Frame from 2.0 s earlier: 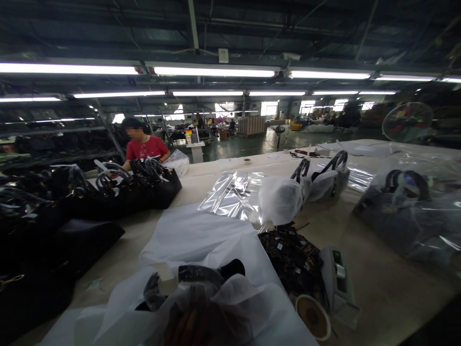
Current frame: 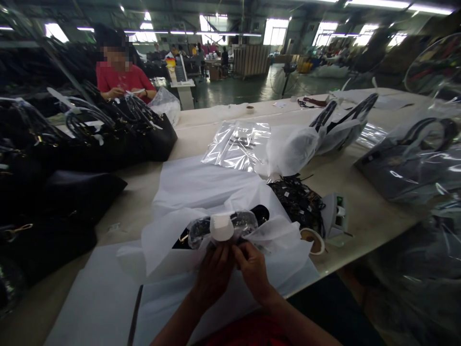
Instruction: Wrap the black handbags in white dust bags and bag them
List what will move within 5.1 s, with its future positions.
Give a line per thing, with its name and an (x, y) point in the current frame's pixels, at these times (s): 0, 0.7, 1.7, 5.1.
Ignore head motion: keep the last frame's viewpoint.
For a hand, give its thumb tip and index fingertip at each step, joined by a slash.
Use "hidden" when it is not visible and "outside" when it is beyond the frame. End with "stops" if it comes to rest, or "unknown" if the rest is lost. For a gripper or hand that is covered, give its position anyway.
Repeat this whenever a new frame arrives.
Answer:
right hand: (233, 246)/(236, 257) (232, 241)/(233, 252) (237, 255)/(241, 261) (322, 192)/(319, 195)

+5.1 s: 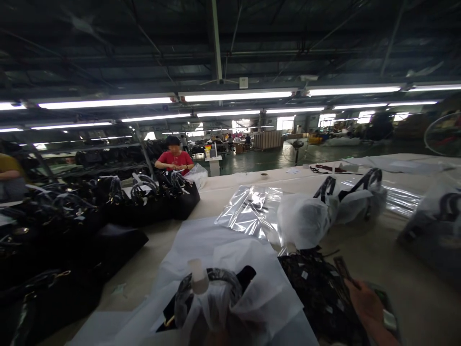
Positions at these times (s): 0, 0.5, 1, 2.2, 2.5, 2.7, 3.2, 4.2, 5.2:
black handbag with wrapped handles: hidden hidden (210, 331) (210, 331) (210, 331) (210, 331) (207, 318) (211, 310) (209, 313)
white dust bag: hidden hidden (243, 334) (243, 334) (243, 334) (243, 334) (247, 316) (216, 312) (237, 322)
black hang tag with strap: (343, 270) (337, 265) (340, 292) outside outside outside outside hidden hidden
right hand: (346, 279)/(345, 283) (342, 274)/(339, 276) (336, 287)/(336, 293) outside outside outside (210, 336)/(211, 343) (189, 320)/(191, 318) (192, 340)/outside

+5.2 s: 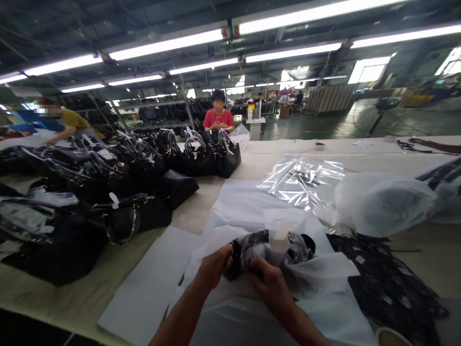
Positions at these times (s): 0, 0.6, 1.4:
black hang tag with strap: hidden (272, 313) (253, 290)
right hand: (250, 271)/(251, 276) (250, 288)/(255, 279) (255, 309)/(250, 306)

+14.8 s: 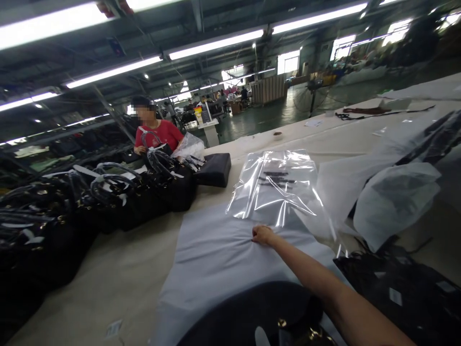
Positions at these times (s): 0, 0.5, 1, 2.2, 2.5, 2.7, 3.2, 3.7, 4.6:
white dust bag: (230, 269) (252, 274) outside outside outside outside hidden hidden hidden
right hand: (251, 237)/(253, 236) (276, 245)/(275, 245) unknown

